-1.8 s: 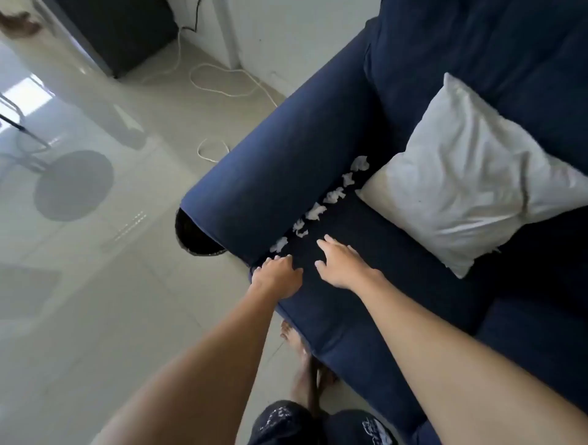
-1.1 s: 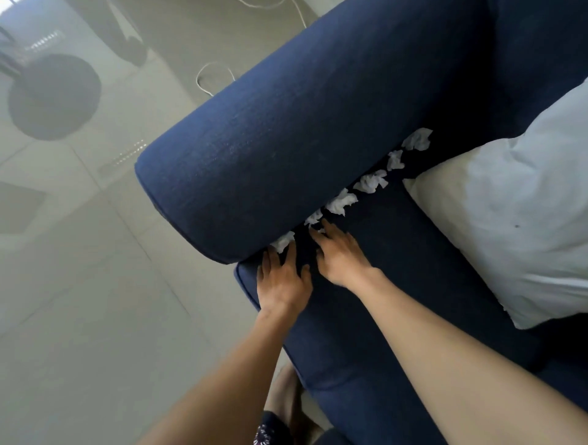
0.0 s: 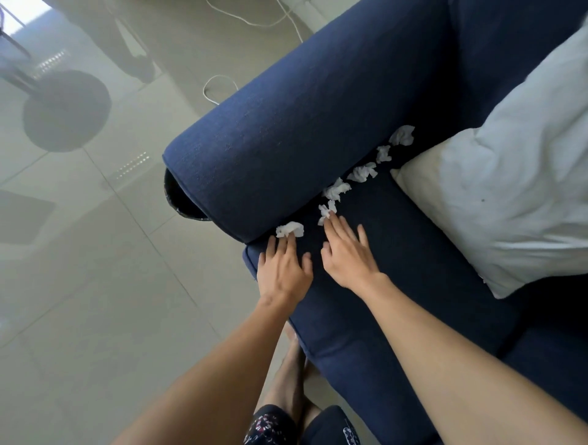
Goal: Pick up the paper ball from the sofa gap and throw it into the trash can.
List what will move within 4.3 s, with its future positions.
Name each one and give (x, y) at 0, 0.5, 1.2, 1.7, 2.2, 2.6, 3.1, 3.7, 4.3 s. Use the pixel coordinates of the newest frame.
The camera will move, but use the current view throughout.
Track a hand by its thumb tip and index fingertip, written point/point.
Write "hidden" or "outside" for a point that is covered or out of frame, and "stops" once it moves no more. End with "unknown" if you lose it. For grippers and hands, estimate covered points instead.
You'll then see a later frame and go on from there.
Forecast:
crumpled white paper ball: (290, 229) (249, 138) (130, 113) hidden hidden hidden hidden hidden hidden
crumpled white paper ball: (326, 212) (317, 120) (168, 108) (173, 134) hidden hidden hidden hidden hidden
crumpled white paper ball: (336, 189) (336, 189) (336, 189) (336, 189) (336, 189) (336, 189) (336, 189) (336, 189) (348, 186)
left hand: (306, 250)/(288, 229) (272, 168)/(248, 138) (133, 116)/(136, 121) (159, 132)/(163, 142) (203, 55)/(196, 50) (361, 128)/(345, 102) (354, 217)/(337, 205) (349, 198)/(335, 181) (344, 192)/(344, 184)
right hand: (326, 242)/(328, 215) (300, 163)/(315, 127) (163, 105)/(164, 106) (181, 124)/(181, 134) (216, 54)/(227, 50) (387, 133)/(390, 117) (386, 196)/(389, 188) (364, 180)/(366, 165) (370, 177)/(369, 174)

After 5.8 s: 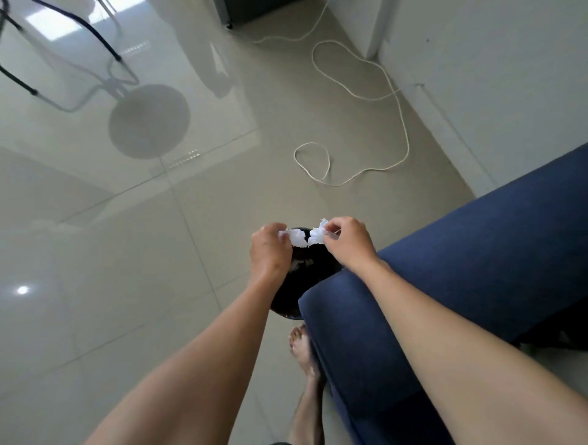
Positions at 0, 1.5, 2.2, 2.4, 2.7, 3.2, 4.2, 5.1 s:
crumpled white paper ball: (507, 315) (507, 315) (507, 315) (507, 315) (507, 315) (507, 315) outside (309, 234)
crumpled white paper ball: (538, 305) (538, 305) (538, 305) (538, 305) (538, 304) (519, 298) outside (343, 226)
left hand: (281, 233)/(283, 227) outside outside/(562, 354) (564, 368)/(545, 339) (545, 345)/(536, 326) (537, 334)/(523, 323) outside (295, 233)/(297, 225)
right hand: (331, 234)/(330, 238) outside outside outside (568, 321)/(559, 311) (545, 313)/(532, 307) outside (358, 232)/(351, 228)

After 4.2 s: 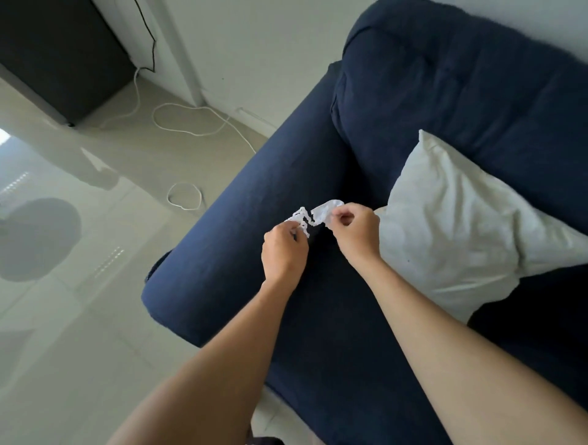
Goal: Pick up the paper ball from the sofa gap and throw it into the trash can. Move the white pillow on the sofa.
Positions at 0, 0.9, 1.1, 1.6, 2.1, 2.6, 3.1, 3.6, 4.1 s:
crumpled white paper ball: (300, 220) (130, 237) (130, 251) (133, 273) hidden hidden hidden hidden hidden
crumpled white paper ball: (325, 212) (150, 219) (147, 229) (148, 259) hidden hidden hidden hidden hidden
white pillow: (459, 234) (459, 234) (459, 234) (459, 234) (459, 234) (459, 234) (459, 234) (435, 240) (413, 254)
left hand: (294, 231)/(300, 240) (102, 237)/(109, 233) (102, 251)/(111, 247) (109, 267)/(111, 268) (148, 206)/(146, 200) (310, 193)/(304, 184) (468, 202)/(461, 177) (485, 218)/(506, 175) (440, 251)/(439, 224)
right hand: (335, 216)/(331, 214) (149, 215)/(143, 214) (145, 222)/(142, 227) (142, 247)/(147, 236) (175, 198)/(186, 184) (339, 203)/(356, 195) (504, 222)/(509, 212) (502, 240)/(548, 209) (477, 256)/(502, 237)

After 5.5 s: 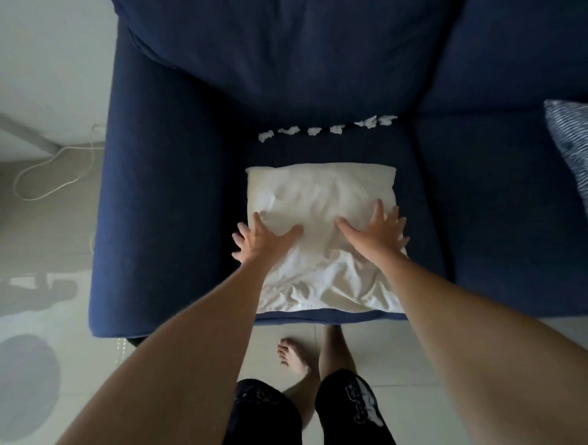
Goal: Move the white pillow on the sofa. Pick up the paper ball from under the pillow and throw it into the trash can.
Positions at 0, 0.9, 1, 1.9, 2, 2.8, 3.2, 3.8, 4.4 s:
white pillow: (323, 239) (320, 251) stops
crumpled white paper ball: (266, 136) (266, 136) (266, 136) (266, 136) (266, 136) (266, 136) (265, 133) (256, 133) (160, 130)
crumpled white paper ball: (289, 130) (289, 130) (289, 130) (289, 130) (289, 130) (289, 130) (290, 129) (288, 127) (182, 114)
left hand: (304, 227)/(261, 217) (288, 205)/(261, 206) (284, 183)/(259, 185) (278, 139)/(267, 130) (277, 141)/(267, 131) (274, 142)/(267, 129) (273, 145)/(266, 131) (265, 143)/(259, 130) (151, 132)/(154, 132)
right hand: (336, 219)/(375, 201) (330, 201)/(359, 178) (323, 182)/(350, 158) (289, 139)/(294, 127) (289, 141)/(291, 129) (283, 142)/(286, 126) (282, 146)/(289, 127) (284, 145)/(288, 127) (180, 107)/(182, 108)

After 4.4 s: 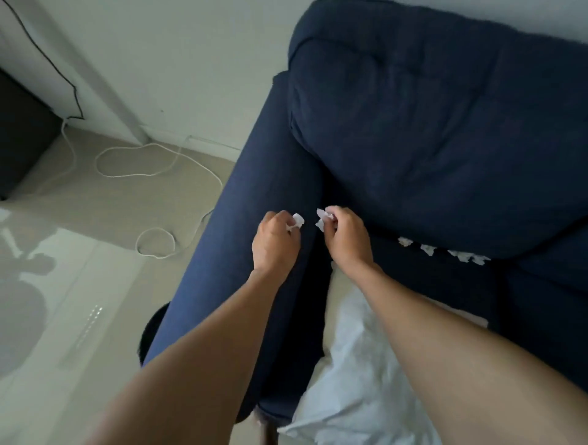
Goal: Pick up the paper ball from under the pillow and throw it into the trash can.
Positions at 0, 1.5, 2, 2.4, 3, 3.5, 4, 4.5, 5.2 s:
crumpled white paper ball: (405, 241) (405, 241) (405, 241) (405, 241) (405, 241) (407, 243) (412, 242) (418, 239) (244, 214)
crumpled white paper ball: (428, 250) (428, 250) (428, 250) (428, 250) (428, 250) (429, 248) (431, 249) (441, 248) (269, 205)
left hand: (291, 225)/(291, 224) (114, 320)/(114, 318) (252, 241)/(247, 234) (389, 241)/(374, 226) (413, 250)/(405, 244) (409, 244)/(403, 238) (408, 242)/(410, 245) (413, 239)/(411, 248) (233, 214)/(238, 220)
right hand: (328, 215)/(326, 213) (140, 291)/(141, 281) (286, 233)/(292, 219) (428, 244)/(429, 234) (439, 253)/(440, 250) (431, 247)/(432, 250) (436, 253)/(433, 255) (455, 255)/(448, 259) (282, 208)/(281, 220)

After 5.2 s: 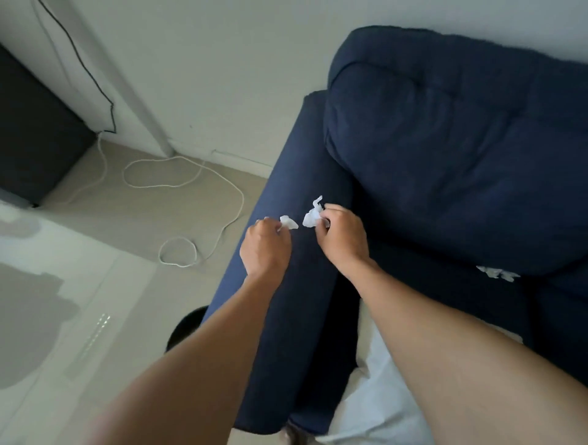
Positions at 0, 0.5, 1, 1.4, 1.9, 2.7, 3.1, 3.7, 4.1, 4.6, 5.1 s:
crumpled white paper ball: (288, 223) (135, 295) (136, 340) hidden hidden hidden hidden hidden hidden hidden hidden
crumpled white paper ball: (313, 215) (161, 282) (147, 331) hidden hidden hidden hidden hidden hidden hidden hidden
crumpled white paper ball: (491, 272) (491, 272) (491, 272) (491, 272) (491, 272) (491, 272) (491, 272) (491, 272) (495, 272) (506, 275) (428, 234)
crumpled white paper ball: (509, 276) (509, 276) (509, 276) (509, 276) (509, 276) (509, 276) (509, 276) (509, 276) (505, 276) (528, 278) (458, 235)
left hand: (280, 223)/(282, 229) (122, 298)/(129, 299) (119, 348)/(124, 350) (139, 329)/(137, 330) (281, 247)/(272, 240) (509, 271)/(489, 249) (508, 286)/(495, 266) (501, 288)/(503, 268) (500, 285)/(494, 270) (513, 272)/(501, 272) (428, 231)/(422, 234)
right hand: (326, 218)/(325, 230) (172, 277)/(179, 285) (162, 324)/(157, 337) (179, 305)/(181, 296) (308, 239)/(318, 222) (531, 280)/(536, 269) (529, 291)/(530, 282) (514, 291)/(509, 271) (514, 291)/(510, 274) (538, 280)/(536, 282) (466, 233)/(462, 237)

